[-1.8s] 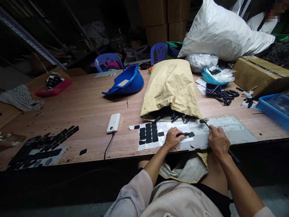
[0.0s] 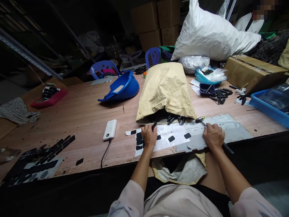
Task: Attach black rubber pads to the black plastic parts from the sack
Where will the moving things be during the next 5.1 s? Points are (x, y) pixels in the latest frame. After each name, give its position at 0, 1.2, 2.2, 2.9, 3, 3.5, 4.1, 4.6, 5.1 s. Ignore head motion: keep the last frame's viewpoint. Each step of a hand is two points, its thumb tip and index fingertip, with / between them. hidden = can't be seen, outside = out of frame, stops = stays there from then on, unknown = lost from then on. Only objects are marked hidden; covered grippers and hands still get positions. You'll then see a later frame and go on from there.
small hammer with black grip: (208, 127) (186, 146) (210, 127) (211, 128) (211, 128) (210, 128) (210, 129) (200, 136) (185, 144)
black plastic part: (154, 125) (179, 139) (179, 138) hidden hidden hidden hidden hidden hidden
black plastic part: hidden hidden hidden hidden hidden (159, 122) (179, 138) stops
left hand: (155, 127)/(155, 126) (179, 140)/(181, 139) (179, 138)/(180, 137) (174, 164)/(172, 168) unknown
right hand: (206, 127)/(207, 125) (188, 149)/(184, 141) (209, 127)/(210, 123) (208, 127)/(210, 124) (208, 128)/(209, 124) (208, 128)/(209, 125) (208, 127)/(209, 125) (201, 138)/(197, 134) (187, 145)/(184, 140)

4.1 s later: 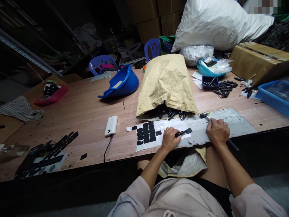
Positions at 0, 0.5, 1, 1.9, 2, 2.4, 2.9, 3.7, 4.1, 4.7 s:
small hammer with black grip: (212, 124) (201, 131) (186, 139) (214, 123) (213, 122) (211, 120) stops
black plastic part: hidden hidden hidden hidden hidden hidden hidden hidden (172, 130) (179, 131)
left hand: (179, 136)/(179, 133) (181, 135)/(180, 132) (181, 135)/(179, 133) (179, 135)/(180, 133) (179, 136)/(180, 133) (180, 136)/(180, 134) (173, 160)/(172, 163) (161, 115)/(159, 116) (171, 133)/(170, 132) (178, 134)/(178, 131)
right hand: (210, 122)/(211, 120) (202, 133)/(198, 129) (188, 141)/(184, 135) (212, 122)/(212, 120) (211, 121)/(211, 118) stops

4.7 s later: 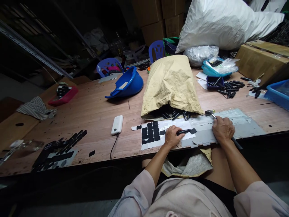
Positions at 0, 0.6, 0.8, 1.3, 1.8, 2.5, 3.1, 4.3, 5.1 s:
small hammer with black grip: (217, 120) (193, 139) (190, 139) (196, 138) (216, 123) (215, 122) (216, 122) (215, 122) (193, 138)
black plastic part: (183, 131) (182, 132) (182, 132) (183, 132) (184, 131) (186, 165) hidden hidden hidden
left hand: (183, 134)/(182, 132) (185, 134)/(184, 131) (185, 134)/(184, 131) (185, 134)/(184, 131) (183, 133)/(183, 131) (183, 166)/(185, 165) (187, 159)/(187, 160) (185, 136)/(184, 132) (183, 136)/(184, 134)
right hand: (215, 120)/(216, 118) (193, 141)/(189, 134) (192, 141)/(188, 133) (197, 140)/(193, 133) (215, 121)/(215, 119) (213, 122)/(214, 118) (213, 121)/(215, 119) (213, 121)/(214, 119) (193, 139)/(190, 133)

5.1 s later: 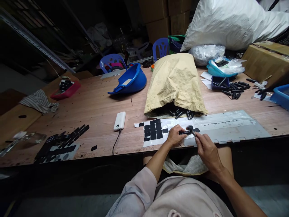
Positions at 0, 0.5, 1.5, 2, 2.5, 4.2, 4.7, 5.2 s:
small hammer with black grip: (196, 137) (198, 139) (219, 121) (221, 121) (220, 121) (226, 127) stops
black plastic part: (185, 133) (185, 133) (189, 140) hidden hidden hidden hidden hidden
left hand: (185, 135)/(186, 133) (185, 135)/(186, 133) (190, 143)/(189, 141) (177, 156)/(177, 156) (178, 161)/(178, 162) (192, 180)/(195, 178) (183, 170)/(186, 171) (165, 164)/(161, 164)
right hand: (196, 139)/(192, 133) (199, 140)/(195, 134) (218, 120)/(219, 117) (218, 119)/(219, 117) (218, 120)/(219, 118) (199, 155)/(199, 152) unknown

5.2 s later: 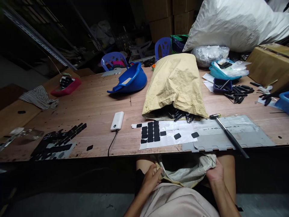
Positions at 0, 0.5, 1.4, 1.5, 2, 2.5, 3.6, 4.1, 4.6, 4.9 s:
small hammer with black grip: (227, 133) (227, 133) (227, 133) (227, 133) (227, 133) (227, 133) (224, 129) (224, 130) (225, 130) (213, 138)
yellow sack with white lining: (185, 172) (194, 167) (188, 171) (188, 171) (188, 172) (186, 173) (190, 174) stops
left hand: (162, 167)/(158, 167) (163, 160)/(161, 161) (159, 180)/(160, 169) (158, 178)/(160, 167) (158, 168)/(152, 156) (169, 175)/(165, 186) (194, 96)/(195, 98) (179, 118)/(179, 116) (179, 133)/(179, 131) (184, 136)/(184, 132)
right hand: (209, 152)/(207, 155) (224, 153)/(223, 154) (223, 159)/(224, 157) (224, 160)/(224, 157) (225, 159)/(225, 157) (198, 165)/(194, 162) (222, 136)/(226, 128) (221, 137)/(225, 128) (224, 132)/(226, 131) (214, 144)/(211, 141)

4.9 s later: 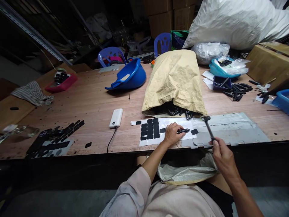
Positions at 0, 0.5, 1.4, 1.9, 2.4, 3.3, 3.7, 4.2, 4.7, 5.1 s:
small hammer with black grip: (212, 135) (198, 143) (198, 143) (229, 127) (218, 120) (218, 120) (219, 120) (222, 121) (198, 142) (199, 140)
black plastic part: (183, 131) (183, 131) (183, 132) (184, 132) (189, 157) hidden hidden hidden hidden hidden
left hand: (184, 133)/(183, 130) (184, 133)/(185, 129) (183, 133)/(185, 130) (185, 135)/(185, 131) (189, 160)/(191, 155) (170, 110)/(168, 114) (181, 129)/(180, 127) (185, 134)/(184, 130) stops
right hand: (213, 141)/(210, 138) (201, 151)/(197, 140) (202, 150)/(198, 140) (228, 131)/(228, 127) (219, 122)/(219, 119) (218, 123)/(219, 119) (218, 124)/(219, 119) (221, 124)/(220, 121) (198, 145)/(195, 137) (200, 145)/(197, 136)

